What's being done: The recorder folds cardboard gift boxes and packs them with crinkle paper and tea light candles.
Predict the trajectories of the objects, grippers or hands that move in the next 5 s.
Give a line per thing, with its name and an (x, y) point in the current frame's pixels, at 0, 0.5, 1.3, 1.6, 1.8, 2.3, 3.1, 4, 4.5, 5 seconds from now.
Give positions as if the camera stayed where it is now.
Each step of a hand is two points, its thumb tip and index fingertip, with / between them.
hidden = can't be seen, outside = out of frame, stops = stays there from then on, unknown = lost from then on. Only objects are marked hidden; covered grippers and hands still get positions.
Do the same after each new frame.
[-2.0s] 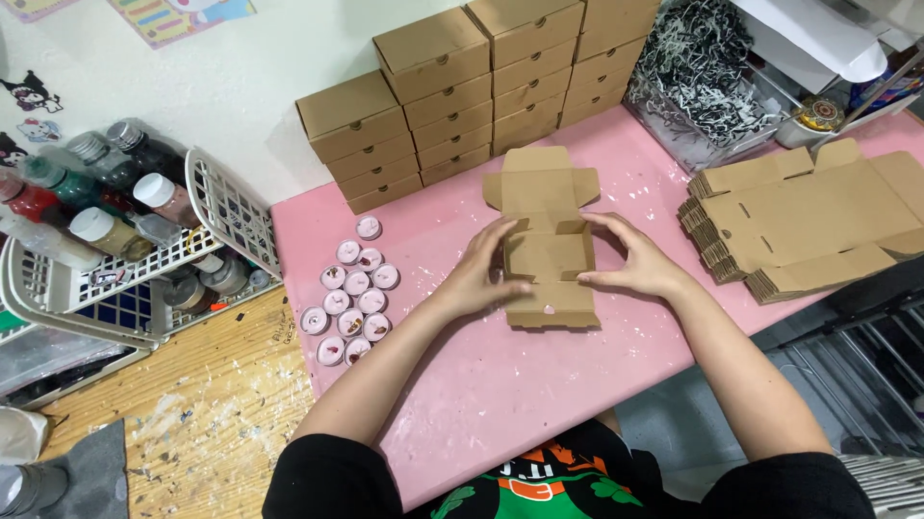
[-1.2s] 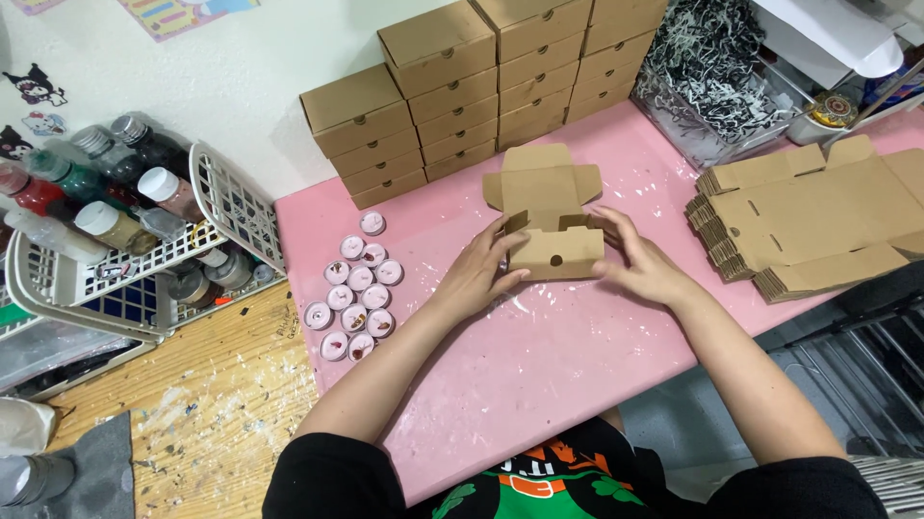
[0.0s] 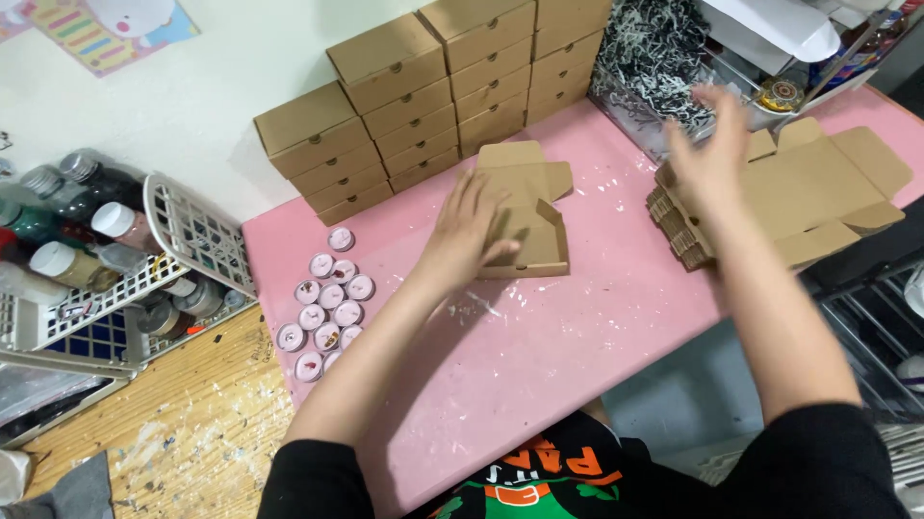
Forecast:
bunch of black and white crinkle paper: hidden (682, 81) (627, 19) (574, 41) (536, 120) (521, 245) (519, 246) (523, 235) (520, 233) (465, 273)
small clear plastic bag: hidden hidden hidden hidden hidden hidden hidden (642, 119) (662, 84) (530, 157)
left hand: (519, 253)/(505, 189) (658, 127)/(655, 80) (605, 21)/(611, 5) (552, 34)/(556, 18) (522, 100)/(526, 83) (517, 225)/(523, 211) (540, 270)/(533, 252) (533, 271)/(522, 264) (533, 265)/(528, 252) (487, 191)/(465, 134)
right hand: (671, 128)/(696, 97) (709, 79)/(711, 73) (698, 103)/(702, 74) (631, 94)/(650, 28) (565, 168)/(551, 128) (538, 232)/(531, 207) (673, 95)/(666, 98) (637, 140)/(645, 104) (668, 67)/(679, 61) (543, 161)/(541, 158)

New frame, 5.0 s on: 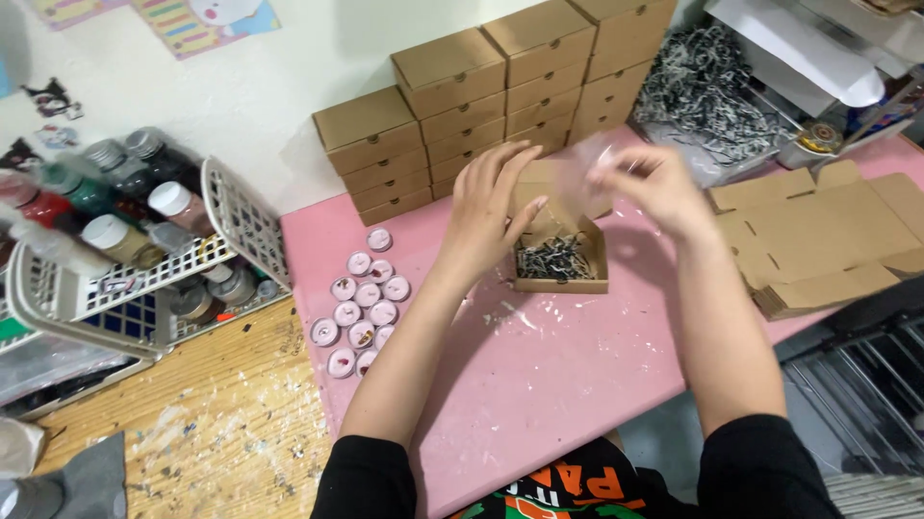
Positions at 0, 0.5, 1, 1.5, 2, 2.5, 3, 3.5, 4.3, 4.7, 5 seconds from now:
small clear plastic bag: (583, 176) (508, 270) (508, 291) (505, 272) (512, 285) (504, 240) (461, 219) (419, 180) (447, 195) (515, 230) (518, 253)
pink tea light candle: (396, 288) (396, 288) (396, 288) (396, 288) (396, 288) (396, 288) (396, 288) (396, 288) (417, 292) (515, 198) (519, 232)
left hand: (544, 203)/(530, 147) (509, 241)/(502, 228) (509, 249)/(509, 235) (514, 235)/(508, 225) (518, 239)/(521, 228) (495, 205)/(489, 200) (438, 182)/(432, 178) (407, 176)/(398, 172) (444, 189)/(437, 184) (506, 233)/(502, 221) (512, 228)/(508, 218)
right hand: (596, 181)/(594, 178) (537, 246)/(530, 219) (540, 251)/(531, 236) (539, 235)/(528, 223) (541, 241)/(532, 234) (539, 276)/(522, 262) (512, 281)/(511, 273) (422, 323)/(417, 276) (430, 317)/(418, 282) (539, 217)/(505, 183) (545, 230)/(514, 202)

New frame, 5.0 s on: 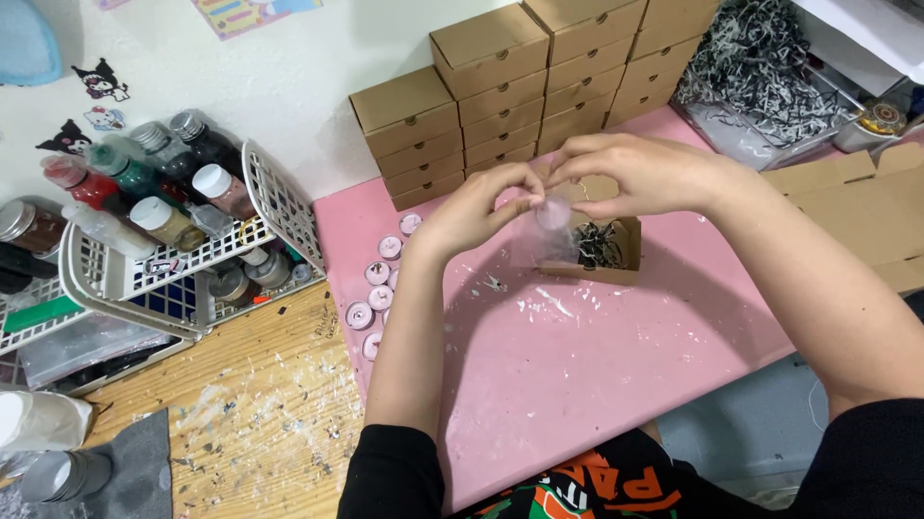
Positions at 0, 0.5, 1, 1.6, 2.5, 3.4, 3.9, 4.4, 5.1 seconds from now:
small clear plastic bag: (550, 236) (590, 184) (605, 201) (586, 241) (602, 241) (590, 231) (587, 240) hidden hidden
pink tea light candle: (552, 215) (587, 181) (605, 201) (584, 239) (598, 239) (580, 227) hidden hidden hidden
left hand: (544, 211)/(539, 201) (565, 176)/(565, 170) (559, 188)/(549, 170) (548, 245)/(534, 214) (580, 283)/(567, 204) (582, 262)/(536, 193) (561, 220)/(541, 185) (569, 233)/(545, 200) (557, 224)/(555, 206)
right hand: (578, 214)/(547, 184) (615, 208)/(610, 199) (655, 201)/(653, 193) (620, 232)/(625, 220) (647, 213)/(640, 212) (602, 248)/(643, 181) (619, 236)/(617, 203) (607, 248)/(608, 208) (611, 236)/(604, 199)

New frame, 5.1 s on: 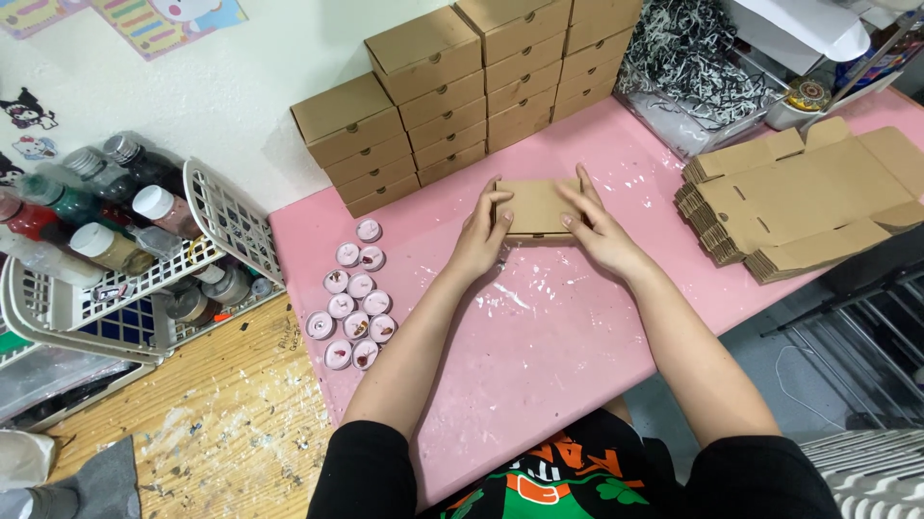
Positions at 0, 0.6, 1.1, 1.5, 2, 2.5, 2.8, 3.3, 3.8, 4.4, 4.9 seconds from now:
brown cardboard gift box: (540, 211) (542, 195) (342, 112) (327, 92) (337, 94) stops
brown cardboard gift box: hidden hidden hidden hidden (790, 193) (833, 199) (829, 195) (765, 116) (553, 226) (543, 236) (549, 239)
left hand: (510, 213)/(508, 196) (521, 213)/(498, 171) (358, 168)/(274, 102) (332, 128)/(267, 91) (378, 131)/(315, 101) (691, 242)/(704, 208) (720, 244)/(740, 203) (676, 209)/(675, 181) (491, 219)/(479, 205) (511, 291)/(488, 201) (539, 306)/(519, 212)
right hand: (563, 220)/(553, 185) (584, 187)/(581, 172) (499, 116)/(498, 56) (466, 99)/(447, 40) (539, 126)/(560, 70) (721, 208)/(727, 208) (743, 204)/(734, 204) (752, 203)/(750, 189) (561, 301)/(549, 287) (597, 274)/(591, 199) (582, 271)/(580, 209)

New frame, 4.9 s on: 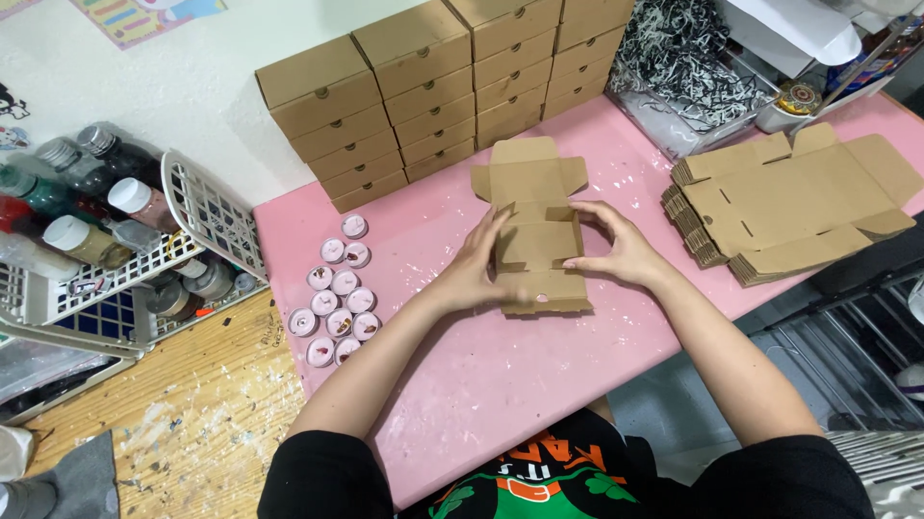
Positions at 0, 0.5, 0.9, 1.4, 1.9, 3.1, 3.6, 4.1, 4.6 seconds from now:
brown cardboard gift box: (536, 235) (539, 235) (540, 233) (541, 233) (545, 230) (540, 215) stops
bunch of black and white crinkle paper: hidden hidden hidden hidden hidden (706, 81) (685, 72) (631, 48) (542, 84)
left hand: (525, 303)/(506, 208) (522, 305)/(510, 213) (520, 272)/(519, 241) (524, 285)/(511, 268) (524, 280)/(523, 254) (701, 81)/(697, 76) (673, 62)/(677, 52) (608, 21)/(613, 6) (529, 74)/(535, 52)
right hand: (569, 268)/(568, 206) (593, 224)/(571, 207) (572, 271)/(567, 223) (567, 279)/(568, 267) (567, 282)/(560, 250) (713, 91)/(731, 35) (670, 112)/(696, 58) (647, 109)/(667, 43) (706, 56)/(733, 38)

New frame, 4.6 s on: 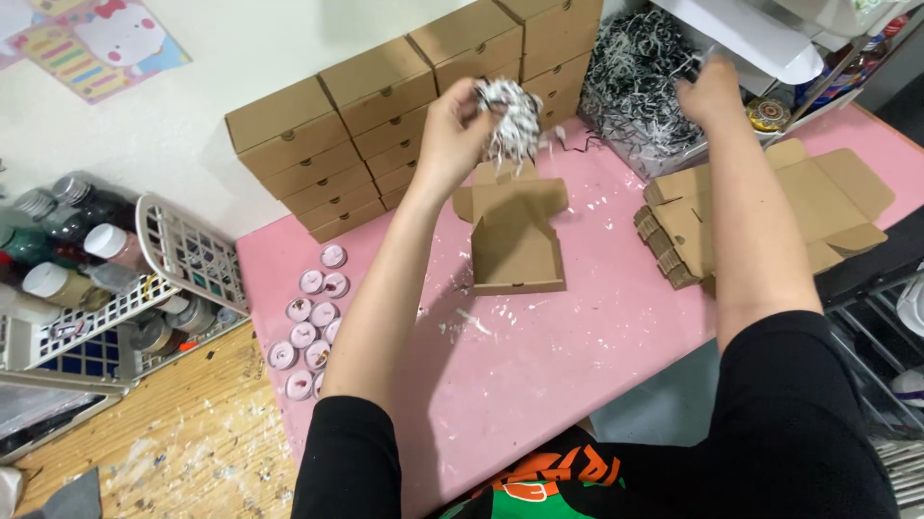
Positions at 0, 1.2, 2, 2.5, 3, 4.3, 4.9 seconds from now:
bunch of black and white crinkle paper: (510, 121) (531, 265) (533, 256) (535, 259) (540, 264) (510, 286) (510, 286)
small clear plastic bag: hidden hidden (642, 141) (646, 123) (652, 80) (472, 311) (469, 325)
left hand: (496, 112)/(501, 91) (512, 278)/(520, 262) (521, 283)/(522, 267) (522, 282)/(525, 262) (531, 290)/(538, 255) (441, 274)/(441, 256) (452, 290)/(448, 280)
right hand: (677, 80)/(703, 61) (672, 93)/(682, 61) (638, 139)/(647, 124) (670, 114)/(674, 106) (689, 88)/(689, 84) (481, 269)/(475, 250) (481, 292)/(467, 276)

